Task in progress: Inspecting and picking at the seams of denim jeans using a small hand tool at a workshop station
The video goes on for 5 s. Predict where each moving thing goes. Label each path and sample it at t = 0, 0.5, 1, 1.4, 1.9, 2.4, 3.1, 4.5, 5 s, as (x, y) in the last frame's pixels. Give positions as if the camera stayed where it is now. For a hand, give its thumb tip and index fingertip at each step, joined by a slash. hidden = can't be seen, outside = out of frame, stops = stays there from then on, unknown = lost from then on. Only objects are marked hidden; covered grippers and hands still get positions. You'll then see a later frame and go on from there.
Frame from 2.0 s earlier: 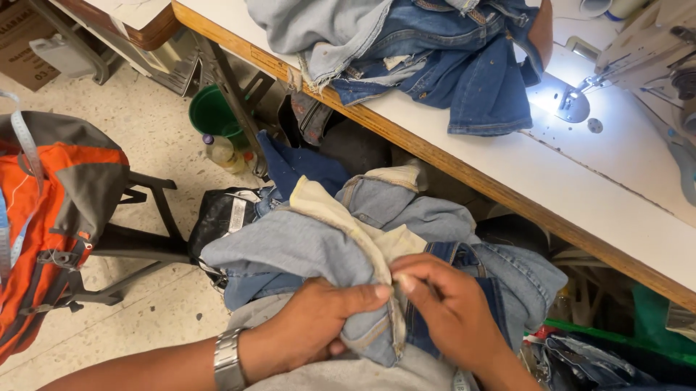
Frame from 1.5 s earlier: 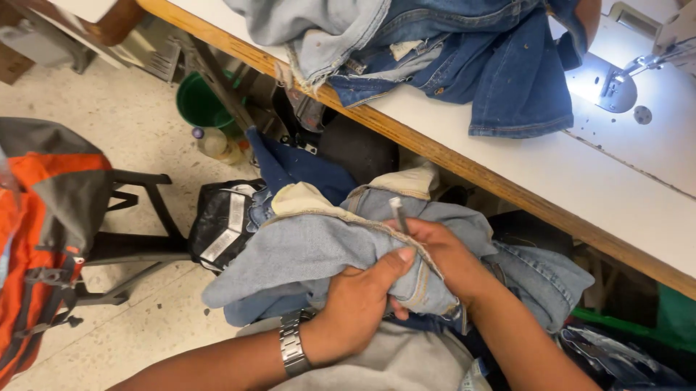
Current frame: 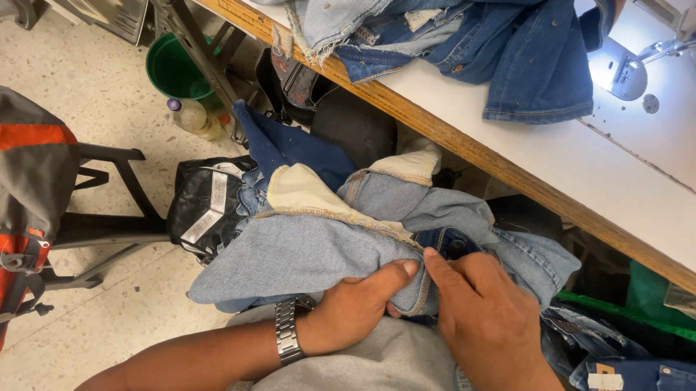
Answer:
blue denim jeans with cream pocket lining: (353, 244) (359, 244) (363, 243) (362, 242) (363, 247) (362, 244) (366, 239) stops
thin metal blade with red end: hidden hidden hidden hidden hidden hidden (445, 275) hidden (455, 244)
left hand: (405, 282)/(414, 280) (413, 266)/(403, 303) (421, 264)/(405, 307) (418, 267)/(413, 304) (422, 272)/(407, 308) (417, 269)/(416, 295) (424, 263)/(421, 277) (412, 285)/(402, 300) (400, 278)/(393, 310)
right hand: (439, 266)/(431, 253) (451, 289)/(445, 269) (459, 275)/(443, 254) (445, 272)/(440, 261) (450, 277)/(437, 259) (462, 285)/(449, 262) (453, 292)/(453, 274) (450, 286)/(455, 276) (427, 246)/(428, 269)

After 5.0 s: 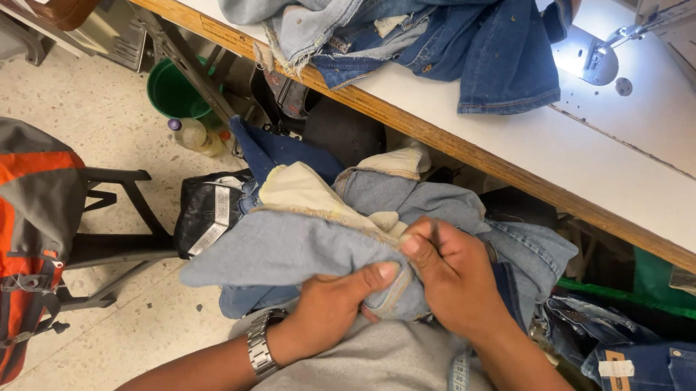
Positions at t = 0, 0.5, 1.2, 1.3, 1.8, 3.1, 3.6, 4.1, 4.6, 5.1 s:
blue denim jeans with cream pocket lining: (353, 239) (339, 256) (355, 226) (354, 225) (347, 229) (352, 231) stops
thin metal blade with red end: (433, 235) (416, 253) (437, 205) (488, 214) hidden (426, 270) (436, 269) (451, 265) (456, 271) (436, 267)
left hand: (387, 273)/(383, 304) (406, 305)/(390, 315) (417, 260)/(400, 275) (416, 257)/(404, 272) (403, 251)/(400, 273) (406, 267)/(382, 278) (414, 264)/(417, 267) (417, 270)/(411, 270) (424, 262)/(411, 280) (422, 268)/(408, 279)
right hand: (406, 238)/(410, 260) (377, 258)/(390, 276) (425, 221)/(416, 199) (466, 226)/(461, 197) (456, 282)/(467, 265) (438, 287)/(436, 268) (447, 288)/(447, 267) (429, 274)/(430, 255) (452, 293)/(459, 259) (448, 288)/(447, 264)

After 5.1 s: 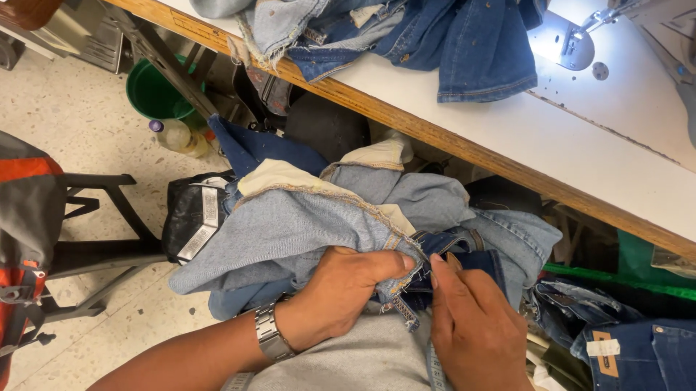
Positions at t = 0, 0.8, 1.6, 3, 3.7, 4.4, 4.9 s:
blue denim jeans with cream pocket lining: (346, 226) (349, 228) (348, 239) stops
thin metal blade with red end: (427, 261) (430, 274) (436, 269) hidden (446, 281) (456, 300) (455, 266)
left hand: (413, 262)/(400, 274) (408, 259)/(404, 261) (412, 297)/(422, 292) (426, 285)/(418, 303) (432, 284)/(405, 306) (422, 277)/(410, 303) (420, 291)/(423, 292)
right hand: (440, 281)/(438, 257) (440, 298)/(440, 275) (428, 278)/(436, 259) (454, 293)/(452, 281) (459, 296)/(457, 283) (475, 316)/(468, 297) (425, 260)/(431, 278)

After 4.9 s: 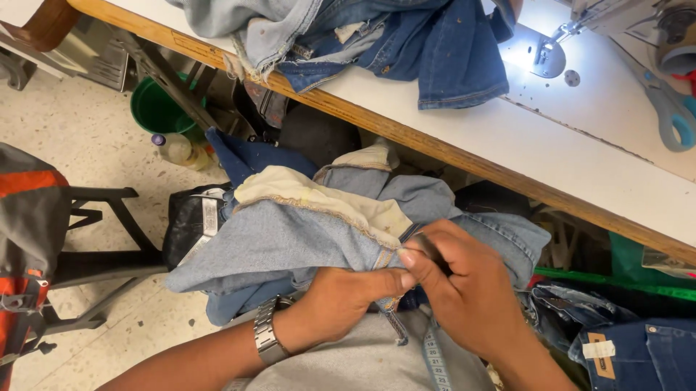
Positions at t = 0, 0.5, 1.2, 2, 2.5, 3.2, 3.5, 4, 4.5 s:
blue denim jeans with cream pocket lining: (339, 234) (336, 238) (333, 239) (330, 241) (333, 243) (338, 244) (332, 245) (336, 250) (338, 252)
thin metal blade with red end: (435, 256) (440, 262) (436, 315) (418, 268) (430, 288) (514, 335) (443, 275) (454, 270) (448, 280)
left hand: (406, 284)/(409, 285) (398, 272)/(406, 270) (397, 284)/(399, 287) (395, 286)/(402, 283) (392, 296)/(409, 285) (407, 280)/(414, 279) (406, 282)/(407, 295) (410, 288)/(415, 296) (391, 277)/(369, 302)
right hand: (407, 251)/(414, 269) (411, 261)/(407, 275) (438, 320)/(439, 298) (436, 286)/(432, 267) (460, 306)/(437, 282) (454, 334)/(467, 316) (421, 271)/(423, 274) (430, 263)/(427, 280) (419, 282)/(420, 267)

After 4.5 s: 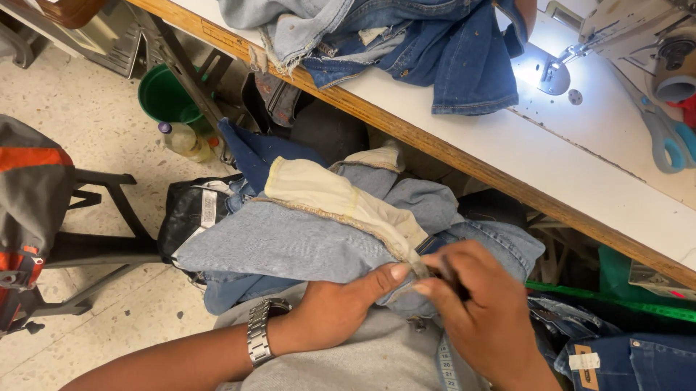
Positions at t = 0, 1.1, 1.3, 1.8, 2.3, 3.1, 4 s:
blue denim jeans with cream pocket lining: (348, 244) (320, 243) (335, 246) (459, 266) (468, 294) (337, 263) (349, 283)
thin metal blade with red end: (454, 277) (386, 254) (399, 263) outside (617, 250) (401, 271) hidden
left hand: (397, 273)/(374, 295) (344, 319)/(311, 210) (345, 243)/(334, 197) (319, 217)/(305, 142) (313, 304)/(333, 287) (328, 300)/(345, 244) (327, 349)/(347, 312)
right hand: (426, 277)/(426, 264) (366, 260)/(364, 259) (367, 273)/(363, 227) (627, 224)/(640, 185) outside/(674, 23) (413, 282)/(396, 244) (423, 281)/(396, 273)

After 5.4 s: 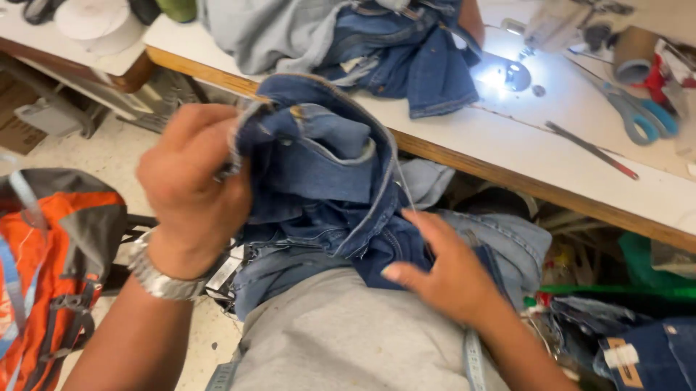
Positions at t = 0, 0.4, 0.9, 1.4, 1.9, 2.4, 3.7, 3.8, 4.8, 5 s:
blue denim jeans with cream pocket lining: (326, 190) (361, 174) (333, 204) (368, 213) (351, 211) (326, 222) (353, 209) (354, 208) (341, 218) (344, 219)
left hand: (247, 126)/(260, 124) (257, 61)/(270, 51) (158, 43)/(173, 46) (332, 211)/(327, 171) (337, 252)/(348, 252) (304, 282)/(313, 267) (396, 247)/(406, 221) (398, 243)/(407, 236) (256, 204)/(268, 218) (260, 211)/(265, 217)
right hand: (395, 260)/(408, 204) (430, 225)/(438, 190) unknown

